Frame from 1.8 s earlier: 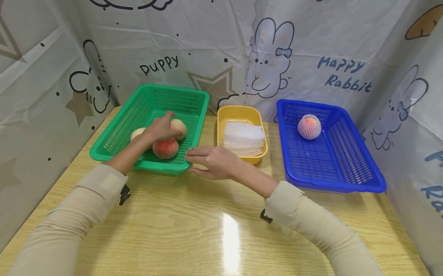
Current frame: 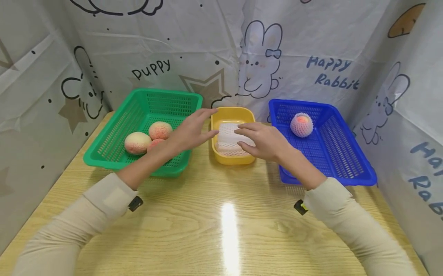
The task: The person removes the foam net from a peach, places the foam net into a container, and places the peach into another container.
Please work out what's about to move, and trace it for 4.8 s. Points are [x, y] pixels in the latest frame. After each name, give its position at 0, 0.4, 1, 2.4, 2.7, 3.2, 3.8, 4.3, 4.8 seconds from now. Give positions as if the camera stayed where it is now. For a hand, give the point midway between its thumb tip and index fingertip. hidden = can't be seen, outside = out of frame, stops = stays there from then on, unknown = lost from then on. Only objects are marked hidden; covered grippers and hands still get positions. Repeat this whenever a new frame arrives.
left hand: [214, 121] [225, 129] [242, 144] [271, 169] [272, 172] stops
right hand: [231, 138] [243, 135] [261, 132] [287, 129] [291, 126] [295, 123] [303, 118] [303, 118] [299, 120]

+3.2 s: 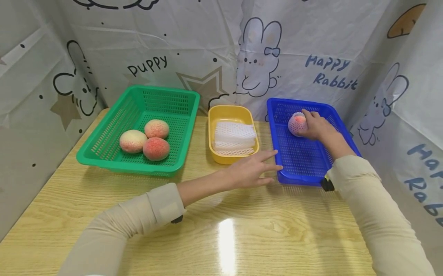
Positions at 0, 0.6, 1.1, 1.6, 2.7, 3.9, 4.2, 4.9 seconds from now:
right hand: [292, 122] [301, 117] [301, 118] [297, 119] [294, 123] [292, 124] [292, 123] [289, 125]

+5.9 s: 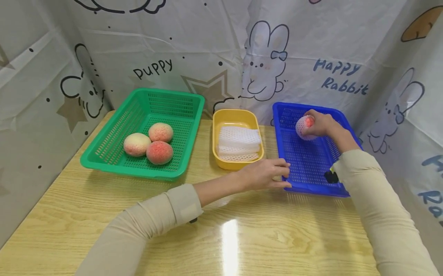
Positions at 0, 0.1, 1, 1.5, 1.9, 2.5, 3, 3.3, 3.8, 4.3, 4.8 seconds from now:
red-pink peach: [307, 126] [307, 125] [305, 122] [298, 122] [292, 124] [284, 125] [274, 127] [265, 131] [252, 139] [243, 149] [235, 162]
white foam net: [306, 129] [306, 128] [303, 123] [296, 123] [289, 124] [282, 126] [271, 128] [263, 131] [250, 139] [241, 149] [233, 162]
left hand: [279, 182] [279, 182] [280, 182] [280, 181] [276, 177] [258, 164] [244, 154] [235, 152] [220, 149] [214, 150] [215, 160]
right hand: [297, 125] [297, 124] [295, 120] [289, 121] [283, 122] [276, 124] [265, 127] [258, 130] [246, 139] [237, 149] [229, 162]

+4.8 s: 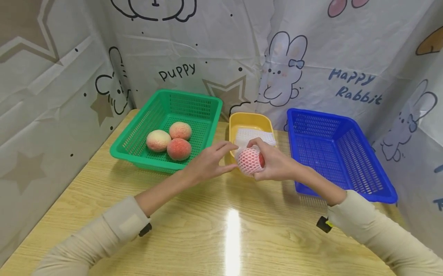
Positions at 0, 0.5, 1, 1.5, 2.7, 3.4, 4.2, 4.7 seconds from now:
red-pink peach: [251, 161] [249, 166] [249, 172] [250, 177] [254, 182] [259, 181] stops
white foam net: [250, 161] [248, 166] [248, 172] [249, 177] [254, 182] [259, 181] stops
left hand: [233, 158] [237, 165] [239, 171] [239, 175] [243, 179] [246, 178] [246, 173] [245, 162]
right hand: [246, 161] [244, 166] [245, 172] [246, 176] [251, 180] [253, 179] [255, 178] [260, 171]

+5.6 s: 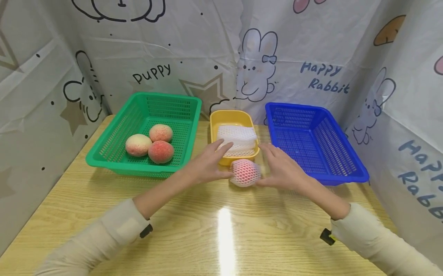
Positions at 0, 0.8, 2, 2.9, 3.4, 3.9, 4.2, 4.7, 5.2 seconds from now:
red-pink peach: [244, 172] [244, 172] [240, 174] [243, 163] [246, 157] [245, 158] [242, 157] [239, 156] [234, 152]
white foam net: [245, 172] [244, 172] [240, 174] [243, 163] [246, 157] [245, 158] [243, 157] [241, 156] [238, 152]
left hand: [228, 159] [235, 168] [235, 171] [227, 159] [230, 156] [232, 157] [232, 157] [230, 158] [225, 153]
right hand: [251, 163] [241, 172] [234, 173] [240, 163] [242, 158] [240, 158] [239, 158] [236, 158] [235, 153]

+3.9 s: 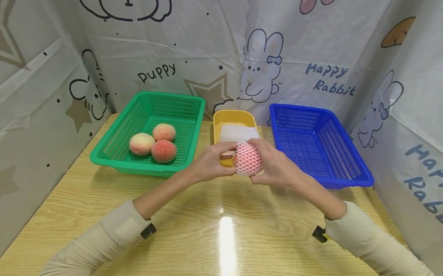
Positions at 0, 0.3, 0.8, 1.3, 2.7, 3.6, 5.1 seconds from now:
red-pink peach: [248, 159] [245, 158] [242, 157] [237, 153] [215, 139] [209, 135] [196, 127]
white foam net: [248, 159] [247, 158] [244, 157] [241, 153] [238, 131] [237, 114] [232, 136]
left hand: [235, 157] [235, 158] [233, 159] [229, 154] [210, 137] [204, 135] [191, 127]
right hand: [243, 159] [242, 159] [239, 158] [238, 154] [239, 128] [237, 113] [230, 134]

